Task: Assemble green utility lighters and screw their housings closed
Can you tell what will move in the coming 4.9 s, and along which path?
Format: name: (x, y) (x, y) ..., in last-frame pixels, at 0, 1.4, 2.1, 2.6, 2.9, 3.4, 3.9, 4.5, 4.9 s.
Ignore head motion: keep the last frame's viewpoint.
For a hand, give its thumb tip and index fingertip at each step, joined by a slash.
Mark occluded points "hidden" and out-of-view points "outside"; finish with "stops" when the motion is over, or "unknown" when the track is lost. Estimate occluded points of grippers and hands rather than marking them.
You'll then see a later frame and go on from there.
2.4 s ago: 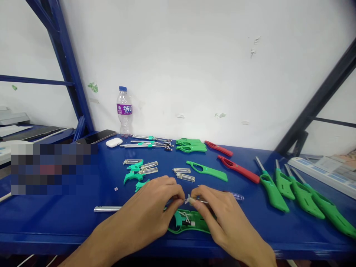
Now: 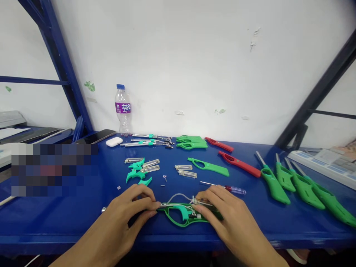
clear plastic fuel tank: (202, 202) (208, 209) (204, 212) (202, 215) stops
left hand: (153, 204)/(161, 214) (163, 204)/(184, 207) (162, 202)/(182, 204) (163, 202)/(181, 203) (164, 202)/(180, 205) (161, 203)/(180, 204) (160, 202)/(184, 202) (157, 203)/(184, 205) (161, 202)/(181, 207)
right hand: (196, 205)/(195, 205) (205, 209)/(196, 212) (207, 214)/(196, 216) (207, 219)/(196, 217) (206, 220)/(192, 212) (195, 241)/(184, 207) (194, 242)/(183, 201) (194, 242)/(181, 207) (195, 242)/(182, 207)

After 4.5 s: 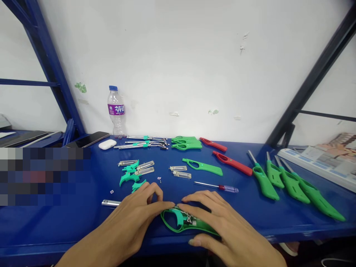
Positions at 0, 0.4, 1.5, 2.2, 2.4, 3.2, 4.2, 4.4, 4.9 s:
green lighter body with metal barrel: (180, 220) (180, 218) (179, 216) (178, 217) (177, 219) (174, 217) (179, 217) (179, 220) (172, 221)
green housing cover half: (204, 167) (204, 167) (200, 165) (197, 196) (194, 200) (183, 218) (189, 218) (190, 221) (181, 223)
clear plastic fuel tank: (196, 217) (196, 216) (202, 213) (202, 213) hidden hidden hidden hidden hidden
left hand: (151, 205)/(178, 206) (155, 205)/(175, 209) (157, 206)/(169, 213) (141, 188)/(152, 188) (148, 199)/(160, 195) (153, 206)/(161, 210) (150, 203)/(156, 206) (149, 206)/(159, 204) (142, 207)/(156, 207)
right hand: (188, 242)/(175, 209) (189, 243)/(176, 208) (206, 172)/(201, 165) (215, 204)/(196, 192) unknown

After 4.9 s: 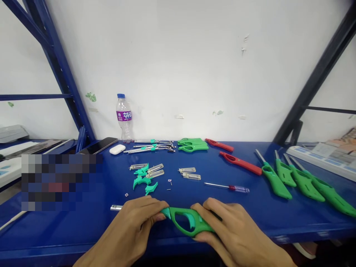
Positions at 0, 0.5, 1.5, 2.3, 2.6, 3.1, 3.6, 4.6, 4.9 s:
green lighter body with metal barrel: (186, 222) (187, 224) (194, 219) (195, 215) (195, 215) (187, 207) (186, 223) (171, 216) (165, 211)
green housing cover half: (198, 222) (198, 224) (202, 214) (205, 210) (206, 210) (200, 203) (194, 222) (181, 218) (175, 213)
screwdriver with purple and red handle: (228, 187) (228, 187) (228, 187) (228, 187) (228, 187) (228, 187) (228, 187) (209, 183) (181, 162)
left hand: (158, 209)/(171, 208) (156, 210)/(174, 210) (152, 217)/(177, 206) (162, 217)/(181, 207) (163, 217)/(183, 206) (153, 214)/(170, 196) (176, 226)/(187, 212) (153, 221)/(179, 206) (166, 219)/(176, 199)
right hand: (199, 236)/(192, 210) (197, 234)/(191, 212) (206, 227)/(201, 208) (202, 218)/(203, 218) (199, 216)/(201, 221) (221, 207)/(212, 200) (203, 228)/(191, 218) (218, 182)/(207, 177) (183, 173)/(179, 175)

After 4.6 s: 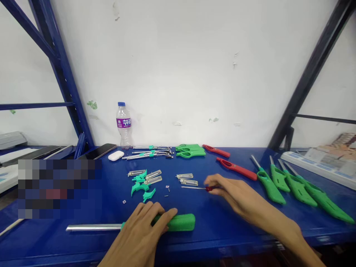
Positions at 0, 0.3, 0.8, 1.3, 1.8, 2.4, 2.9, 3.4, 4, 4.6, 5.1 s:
green lighter body with metal barrel: (169, 223) (162, 218) (162, 220) (162, 219) (163, 217) (161, 212) (161, 213) (161, 212) (160, 213) (165, 214) (164, 213)
green housing cover half: (178, 225) (173, 219) (173, 221) (174, 220) (174, 219) (171, 214) (171, 215) (171, 215) (175, 217) stops
screwdriver with purple and red handle: (205, 188) (178, 168) (174, 185) (181, 181) (181, 180) (186, 191) (184, 191) (186, 193) (187, 196) (188, 195) (183, 189)
left hand: (150, 228)/(177, 212) (163, 226)/(174, 205) (167, 223)/(174, 204) (167, 224)/(174, 204) (166, 223)/(173, 203) (162, 218)/(170, 203) (161, 217)/(171, 204) (161, 217)/(171, 203) (152, 217)/(179, 207) (159, 220)/(185, 210) (160, 221)/(183, 210)
right hand: (214, 187)/(204, 183) (180, 179)/(176, 181) (169, 193)/(167, 190) (172, 188)/(173, 185) (170, 187)/(175, 190) (185, 204)/(189, 207) (180, 202)/(187, 204) (180, 204)/(190, 206) (180, 206)/(190, 207) (180, 206)/(190, 208) (181, 191)/(183, 189)

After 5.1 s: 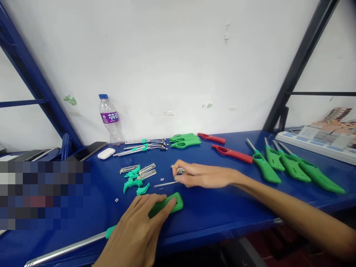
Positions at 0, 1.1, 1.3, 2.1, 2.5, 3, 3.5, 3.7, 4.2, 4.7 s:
screwdriver with purple and red handle: (176, 182) (188, 170) (188, 169) (182, 170) (179, 170) (182, 170) (174, 174) stops
left hand: (155, 216)/(178, 202) (153, 215)/(177, 201) (154, 215)/(177, 201) (154, 215)/(178, 202) (153, 215)/(178, 200) (154, 215)/(178, 202) (154, 217)/(178, 202) (154, 216)/(176, 201) (151, 218)/(178, 201) (148, 222)/(177, 201)
right hand: (173, 184)/(177, 181) (178, 154)/(186, 170) (179, 152)/(186, 170) (168, 155)/(180, 173) (163, 160)/(177, 175) (167, 164)/(169, 153) (169, 167)/(160, 159) (168, 163)/(161, 154) (170, 168)/(164, 159) (169, 172)/(160, 163)

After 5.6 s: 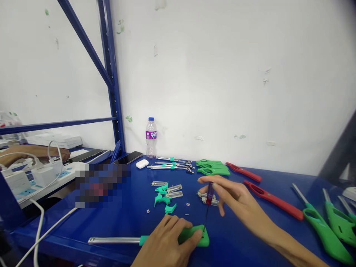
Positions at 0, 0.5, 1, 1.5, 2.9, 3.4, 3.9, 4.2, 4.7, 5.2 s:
screwdriver with purple and red handle: (209, 202) (210, 206) (212, 207) (213, 204) (216, 208) (214, 206) (213, 214) (214, 211) (223, 219) (216, 218)
left hand: (183, 237)/(201, 231) (186, 235)/(199, 231) (183, 242)/(203, 232) (184, 238)/(205, 233) (185, 238)/(206, 233) (185, 239)/(206, 233) (188, 240)/(206, 235) (186, 240)/(208, 231) (189, 239)/(206, 227) (185, 235)/(196, 222)
right hand: (211, 184)/(197, 179) (213, 195)/(202, 183) (210, 194)/(199, 186) (208, 194)/(202, 189) (214, 200)/(199, 188) (210, 197)/(200, 187) (212, 206)/(196, 191) (209, 200)/(199, 191) (236, 240)/(222, 239) (226, 253)/(214, 240)

